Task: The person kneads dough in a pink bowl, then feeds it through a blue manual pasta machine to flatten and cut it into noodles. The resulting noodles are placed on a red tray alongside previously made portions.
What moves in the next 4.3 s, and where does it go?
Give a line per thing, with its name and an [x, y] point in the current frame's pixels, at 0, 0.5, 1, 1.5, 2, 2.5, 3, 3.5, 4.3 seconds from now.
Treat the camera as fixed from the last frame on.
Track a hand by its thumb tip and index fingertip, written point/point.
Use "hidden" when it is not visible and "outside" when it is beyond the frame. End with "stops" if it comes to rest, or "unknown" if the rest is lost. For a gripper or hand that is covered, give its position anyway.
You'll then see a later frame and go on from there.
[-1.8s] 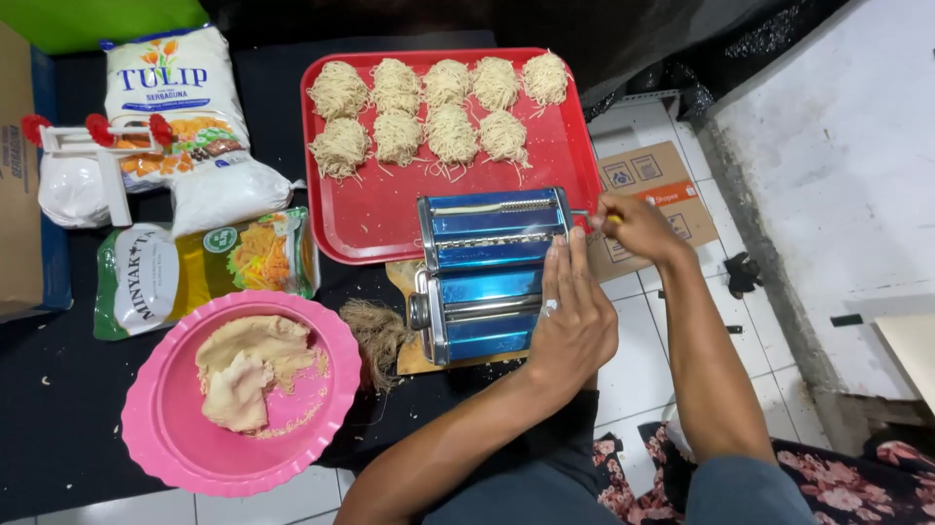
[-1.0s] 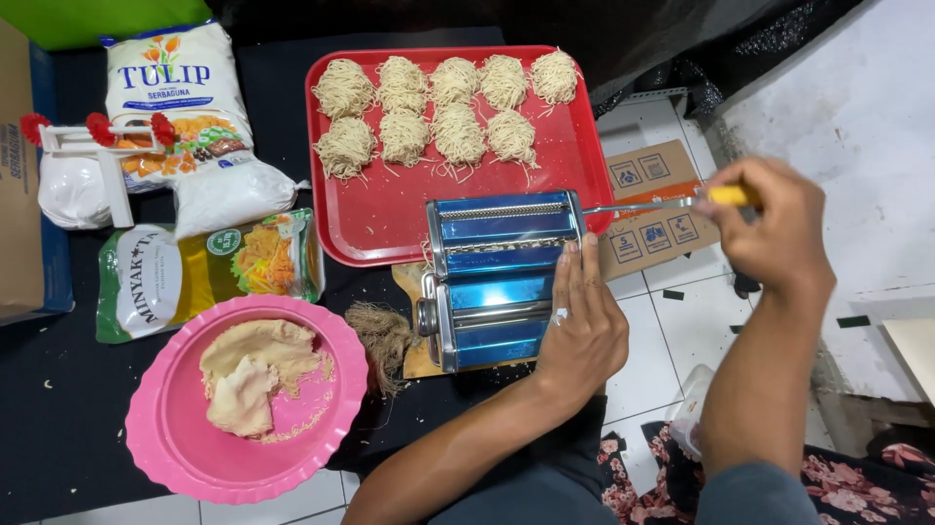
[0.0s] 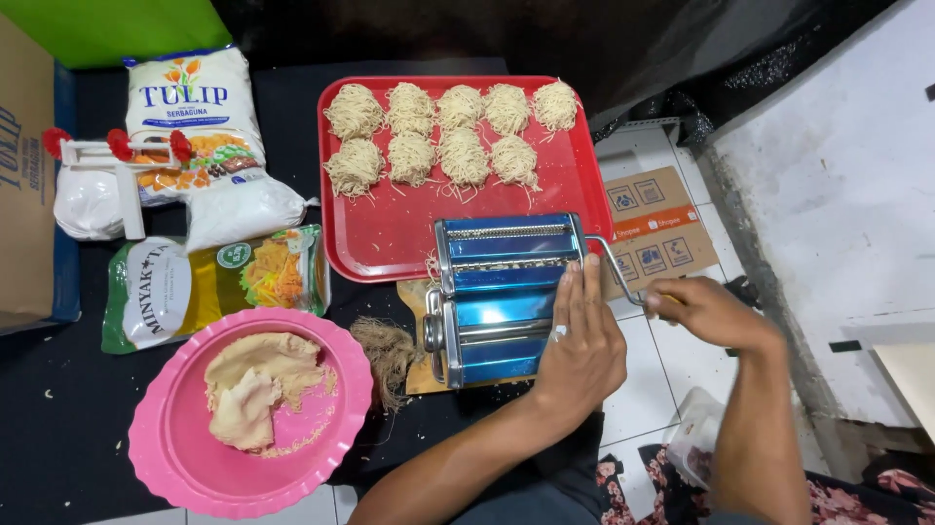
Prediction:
yellow-handled crank: [657, 298] [688, 158] [708, 277] [648, 288] [622, 235] [642, 163] [720, 229] [621, 210] [627, 273]
left hand: [608, 320]/[593, 292] [605, 317]/[589, 292] [607, 317]/[589, 295] [609, 321]/[592, 292] [607, 320]/[593, 287] [606, 326]/[592, 294] [604, 326]/[594, 296] [608, 325]/[600, 298] [386, 295]/[381, 253]
right hand: [646, 299]/[654, 320] [664, 165]/[676, 152] [700, 289]/[694, 290] [636, 299]/[657, 315] [625, 243]/[617, 250] [621, 169]/[631, 160] [699, 246]/[699, 228] [611, 207]/[604, 197] [626, 230]/[606, 243]

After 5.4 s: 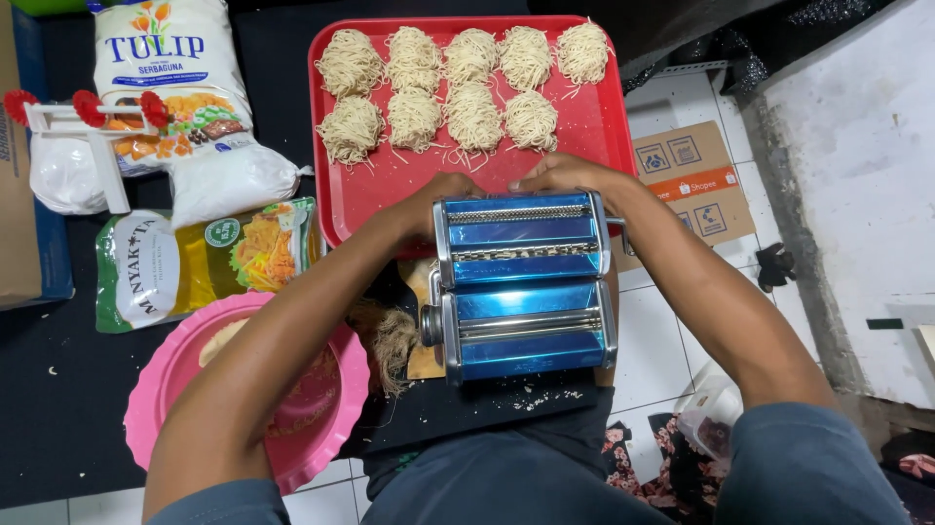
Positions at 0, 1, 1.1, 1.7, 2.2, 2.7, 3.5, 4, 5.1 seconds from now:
bundle of cut noodles: hidden [510, 182] [510, 182] [508, 184] [507, 184] [514, 178] [510, 181] [542, 182] [587, 124]
left hand: [487, 229]/[492, 218] [454, 201]/[486, 178] [462, 171]/[497, 169] [466, 186]/[454, 204] [456, 232]/[447, 225] [476, 203]/[479, 211] [464, 206]/[459, 220] [459, 208]/[458, 217] [457, 211]/[457, 217]
right hand: [514, 191]/[516, 206] [551, 139]/[538, 158] [554, 145]/[541, 162] [559, 161]/[542, 183] [538, 180]/[533, 179] [535, 171]/[536, 158] [513, 206]/[496, 181] [541, 214]/[529, 190] [592, 150]/[556, 132]

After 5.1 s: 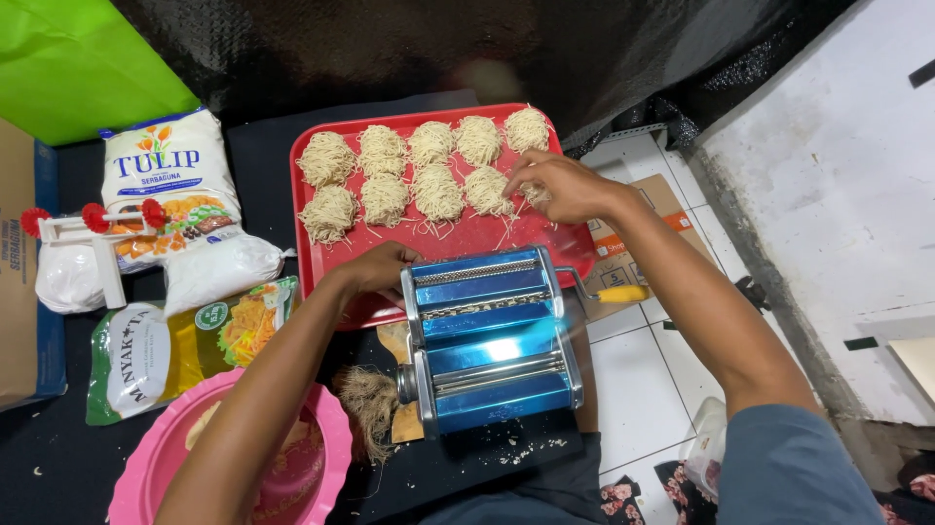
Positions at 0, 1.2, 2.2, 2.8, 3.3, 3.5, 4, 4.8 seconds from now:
pale piece of dough: hidden hidden [212, 489] [255, 456] [229, 469] [218, 470] [222, 483] [197, 465]
left hand: [430, 275]/[431, 281] [432, 272]/[432, 280] [223, 464]/[211, 445] [273, 482]/[238, 462] [239, 472]/[214, 454] [220, 464]/[208, 459] [220, 487]/[210, 475] [168, 484]/[174, 477]
right hand: [541, 211]/[508, 199] [544, 164]/[533, 159] [487, 503]/[468, 487] outside [208, 474]/[206, 450] [188, 472]/[197, 459] [194, 433]/[188, 451] [191, 469]/[184, 435]

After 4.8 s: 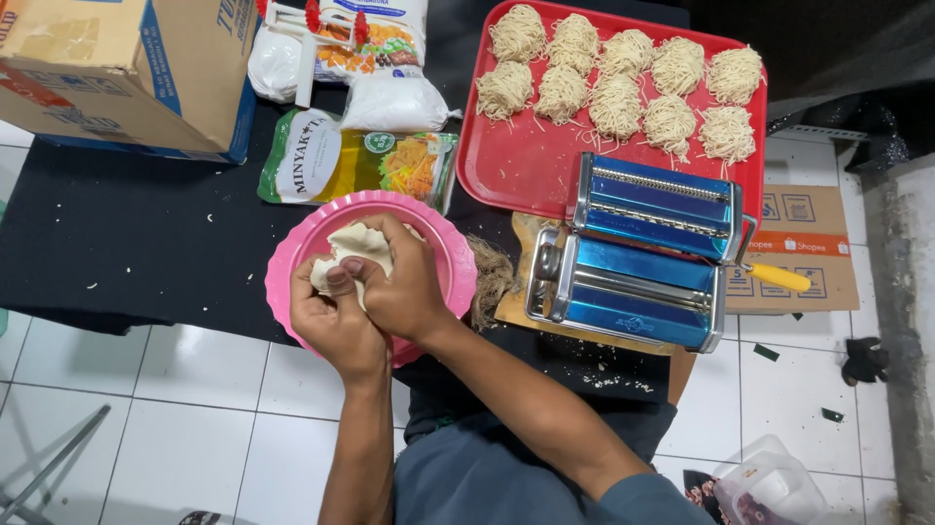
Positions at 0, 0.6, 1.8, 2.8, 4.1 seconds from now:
pale piece of dough: [352, 258] [364, 251] [344, 275] [325, 291] [360, 285]
left hand: [335, 259]/[334, 258] [378, 263]/[338, 252] [290, 284]/[307, 274] [286, 271]/[309, 263] [336, 267]/[349, 262]
right hand: [344, 260]/[349, 229] [371, 233]/[377, 214] [366, 243]/[380, 252] [383, 229]/[386, 234] [359, 257]/[362, 267]

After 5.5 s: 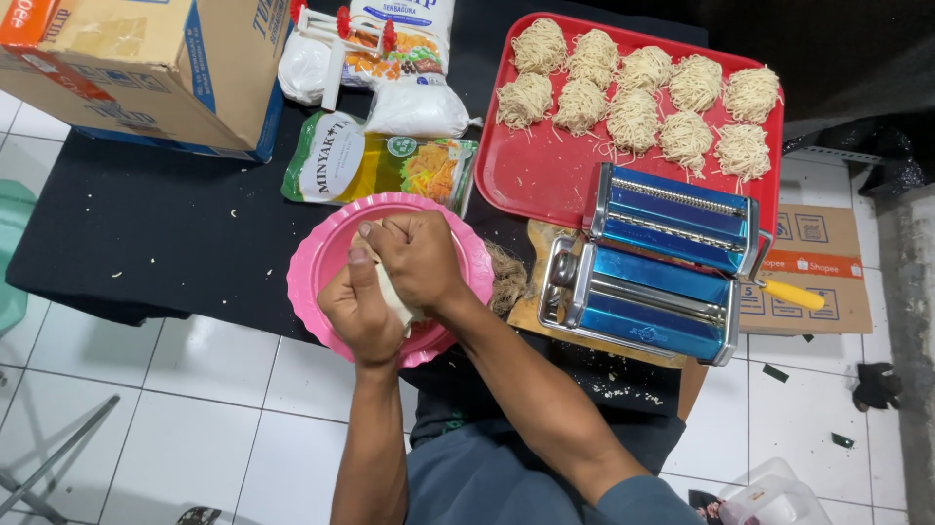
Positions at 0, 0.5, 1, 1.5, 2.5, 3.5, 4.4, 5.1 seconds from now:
pale piece of dough: [386, 284] [376, 257] [377, 269] [377, 251] [375, 256] [367, 271] [392, 286] [389, 253]
left hand: [355, 252]/[389, 300] [366, 253]/[382, 287] [353, 239]/[385, 286] [356, 253]/[377, 259] [359, 259]/[380, 286] [370, 243]/[386, 297] [371, 257]/[393, 304] [360, 244]/[384, 293]
right hand: [369, 231]/[403, 265] [402, 209]/[389, 246] [365, 220]/[388, 272] [365, 217]/[371, 257] [382, 205]/[384, 258] [380, 217]/[389, 262] [377, 217]/[405, 266] [369, 225]/[390, 261]

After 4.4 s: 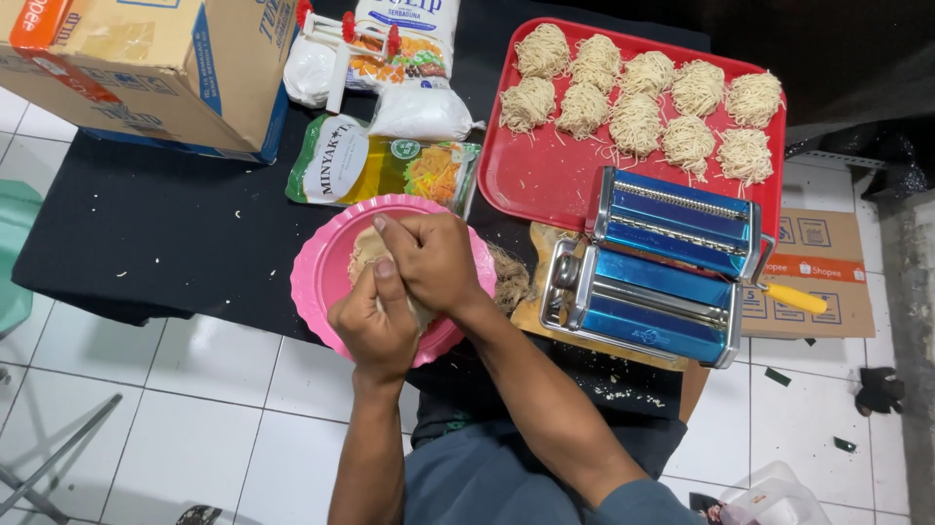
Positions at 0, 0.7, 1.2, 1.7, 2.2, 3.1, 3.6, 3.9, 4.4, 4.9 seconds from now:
pale piece of dough: [394, 287] [392, 254] [390, 268] [402, 293] [365, 279] [385, 275] [561, 300] [666, 277] [656, 267] [656, 267]
left hand: [375, 258]/[396, 305] [363, 245]/[386, 294] [373, 265]/[396, 286] [382, 258]/[395, 309] [355, 253]/[373, 296] [354, 260]/[392, 305] [560, 309]/[550, 291] [561, 267]/[563, 240] [564, 280]/[563, 249] [565, 272]/[565, 251]
right hand: [380, 219]/[407, 267] [373, 227]/[393, 262] [407, 201]/[391, 242] [379, 212]/[402, 258] [363, 244]/[377, 266] [381, 210]/[398, 266] [564, 310]/[572, 309] [685, 275]/[707, 259] [720, 294]/[709, 293] [721, 297]/[710, 297]

